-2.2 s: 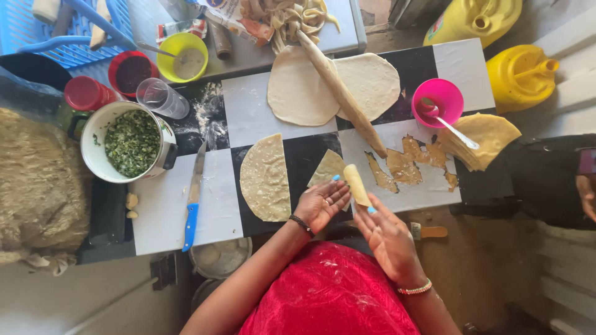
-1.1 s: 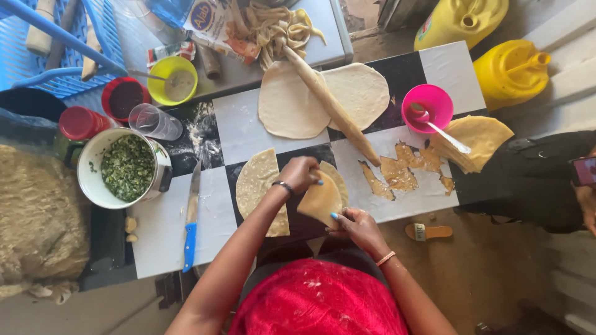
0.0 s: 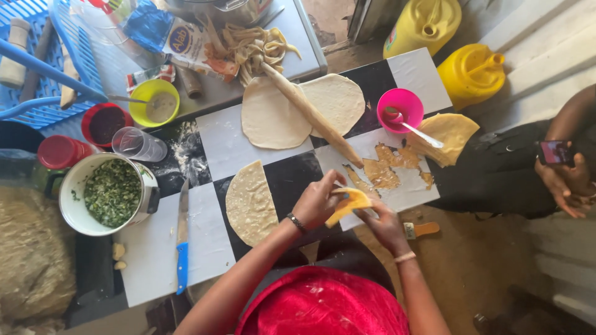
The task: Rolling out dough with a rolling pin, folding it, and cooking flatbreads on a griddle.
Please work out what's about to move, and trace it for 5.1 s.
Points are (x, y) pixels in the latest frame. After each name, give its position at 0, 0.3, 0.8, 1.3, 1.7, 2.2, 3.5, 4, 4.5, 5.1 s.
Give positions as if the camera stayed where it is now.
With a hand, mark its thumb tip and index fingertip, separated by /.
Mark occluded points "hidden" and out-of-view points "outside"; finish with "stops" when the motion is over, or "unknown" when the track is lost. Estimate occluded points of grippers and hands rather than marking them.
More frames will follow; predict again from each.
golden pastry wedge: (348, 203) (418, 199) (445, 139) (451, 134) hidden hidden hidden hidden hidden hidden
pale pastry wedge: (348, 203) (429, 194) (467, 128) hidden hidden hidden hidden hidden hidden hidden
golden pastry wedge: (247, 184) (247, 184) (247, 184) (247, 184) (254, 186) (276, 182) (348, 180) (338, 191) (299, 207) (303, 202)
pale pastry wedge: hidden hidden hidden hidden hidden (270, 183) (303, 199) (300, 185) (300, 185) (323, 190)
left hand: (345, 198)/(344, 184) (400, 192)/(398, 192) (433, 140)/(420, 141) (338, 177)/(344, 176) (244, 187)/(236, 185) (262, 185)/(253, 169) (289, 206)/(283, 197) (320, 198)/(316, 196) (293, 185)/(294, 181) (300, 178)/(296, 174)
right hand: (349, 210)/(355, 202) (436, 192)/(436, 191) (462, 128)/(472, 126) (466, 163)/(464, 171) (382, 182)/(381, 188) (298, 188)/(294, 187) (369, 174)/(356, 172) (368, 168)/(336, 179) (312, 223)/(314, 221) (320, 212)/(330, 208)

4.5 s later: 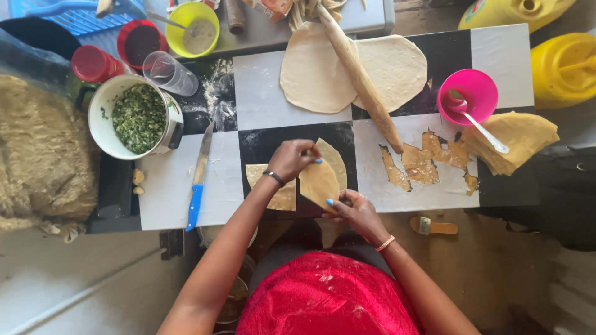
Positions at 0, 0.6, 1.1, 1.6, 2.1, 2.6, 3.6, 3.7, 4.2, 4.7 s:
golden pastry wedge: (319, 184) (325, 179) (370, 188) (506, 179) (513, 142) (533, 144) hidden hidden hidden hidden
pale pastry wedge: (335, 160) (355, 175) (372, 188) (513, 179) (520, 141) hidden hidden hidden hidden hidden
golden pastry wedge: (271, 187) (271, 187) (271, 187) (271, 187) (271, 187) (273, 185) (319, 173) (319, 174) (349, 173) (329, 203)
pale pastry wedge: hidden hidden hidden hidden hidden hidden (319, 174) (319, 174) (312, 179) (304, 171)
left hand: (319, 160)/(321, 156) (328, 153)/(325, 147) (361, 182)/(367, 165) (465, 180)/(464, 162) (471, 143)/(456, 135) (309, 185)/(289, 176) (310, 185)/(310, 181) (312, 183)/(311, 180) (295, 186)/(294, 186) (312, 182)/(321, 180)
right hand: (329, 203)/(332, 202) (340, 193)/(352, 192) (376, 198)/(376, 192) (533, 173)/(540, 160) (535, 131)/(551, 125) (508, 188)/(516, 193) (314, 189)/(311, 182) (314, 189)/(311, 184) (370, 167)/(367, 170) (334, 199)/(328, 185)

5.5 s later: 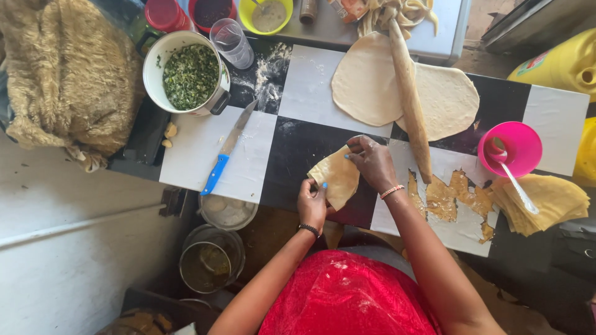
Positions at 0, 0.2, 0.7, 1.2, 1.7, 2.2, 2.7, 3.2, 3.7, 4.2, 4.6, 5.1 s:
wooden rolling pin: (411, 100) (411, 100) (411, 100) (411, 100) (411, 100) (411, 100) (411, 100) (424, 103) (385, 116) (357, 149) (365, 188) (296, 200)
round sheet of raw dough: (368, 82) (368, 82) (368, 82) (368, 82) (368, 82) (368, 82) (368, 82) (368, 82) (399, 79) (353, 106) (361, 157) (323, 163)
golden pastry wedge: (336, 177) (336, 178) (334, 175) (367, 192) (478, 251) (554, 202) outside hidden hidden hidden hidden hidden
pale pastry wedge: (321, 172) (320, 174) (334, 175) (363, 192) (471, 249) (539, 199) hidden hidden hidden hidden hidden hidden
left hand: (324, 184)/(319, 182) (321, 187)/(317, 184) (311, 186)/(304, 185) (365, 190)/(378, 189) (459, 224)/(456, 218) (514, 192)/(498, 188) (428, 194)/(428, 186) (330, 96)/(322, 90) (441, 102)/(432, 96) (361, 110)/(331, 91) (349, 172)/(365, 168) (288, 217)/(306, 222)
right hand: (348, 158)/(347, 143) (346, 158)/(345, 146) (344, 158)/(352, 148) (360, 196)/(373, 166) (499, 254)/(502, 247) (570, 195)/(580, 191) (517, 185)/(519, 184) (409, 164)/(418, 167) (364, 162)/(379, 159) (354, 203)/(358, 195) (373, 240)/(381, 228) (350, 234)/(344, 224)

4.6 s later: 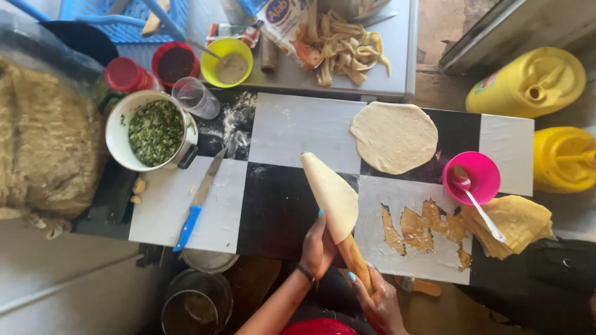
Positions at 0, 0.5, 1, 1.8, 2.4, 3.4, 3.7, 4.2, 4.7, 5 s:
wooden rolling pin: (340, 227) (272, 246) (229, 178) (223, 179) stops
round sheet of raw dough: (333, 195) (295, 207) (288, 206) (297, 204) (300, 202) stops
pink plastic cup: (471, 179) (471, 179) (471, 179) (471, 179) (471, 179) (471, 179) (471, 179) (466, 176) (386, 204) (384, 204)
metal spoon: (481, 210) (481, 210) (481, 210) (481, 210) (481, 210) (481, 210) (481, 210) (481, 210) (406, 227) (412, 219)
left hand: (322, 213)/(338, 206) (265, 265)/(285, 267) (231, 216)/(212, 216) (267, 188)/(254, 184) (275, 168)/(271, 154) (271, 216)/(258, 208) (267, 223)/(252, 212) (250, 226)/(244, 215) (238, 232)/(234, 224) (253, 237)/(242, 223)
right hand: (355, 279)/(363, 265) (329, 279)/(322, 269) (318, 196)/(328, 194) (317, 185)/(328, 178) (332, 179)/(336, 163) (335, 219)/(342, 217) (333, 228)/(343, 218) (460, 190)/(448, 192) (391, 221)/(387, 225) (434, 226)/(418, 218)

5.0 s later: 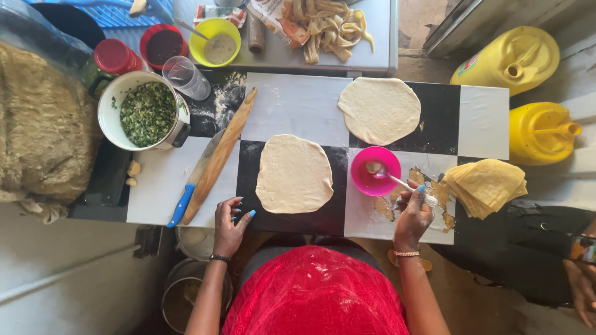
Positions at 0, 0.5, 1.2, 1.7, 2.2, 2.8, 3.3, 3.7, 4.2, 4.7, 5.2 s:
metal spoon: (401, 183) (396, 190) (308, 184) (400, 193) (391, 192) (308, 203) (299, 187) (310, 176) (287, 167) (282, 193) (299, 195)
left hand: (252, 212)/(240, 199) (255, 217)/(242, 200) (254, 215)/(243, 201) (263, 178)/(258, 177) (243, 179)/(238, 174) (276, 210)/(253, 180) (280, 213)/(252, 180) (281, 213)/(252, 180) (280, 212)/(251, 180) (280, 213)/(251, 181) (283, 226)/(244, 181)
right hand: (422, 188)/(407, 183) (427, 193)/(409, 188) (338, 190)/(328, 182) (429, 200)/(415, 193) (427, 197)/(408, 191) (330, 211)/(329, 204) (320, 197)/(319, 195) (329, 197)/(331, 190) (310, 181)/(308, 174) (300, 202)/(307, 201) (319, 198)/(319, 196)

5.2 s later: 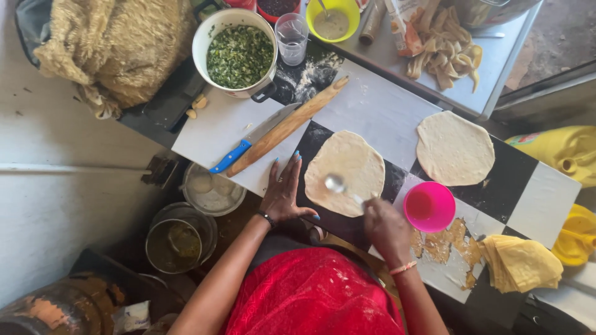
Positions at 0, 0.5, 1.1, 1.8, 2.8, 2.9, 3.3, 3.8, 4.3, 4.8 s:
metal spoon: (355, 197) (372, 201) (347, 164) (376, 196) (384, 189) (376, 204) (432, 228) (432, 228) (382, 219) (444, 227)
left hand: (317, 217)/(301, 160) (320, 212)/(306, 161) (320, 204)/(305, 162) stops
right hand: (366, 207)/(365, 205) (389, 210)/(386, 214) (359, 179)/(357, 176) (380, 222)/(380, 215) (386, 213)/(384, 207) (380, 230)/(379, 221) (444, 251)/(442, 253) (442, 252)/(439, 245) (392, 244)/(391, 238) (451, 244)/(450, 246)

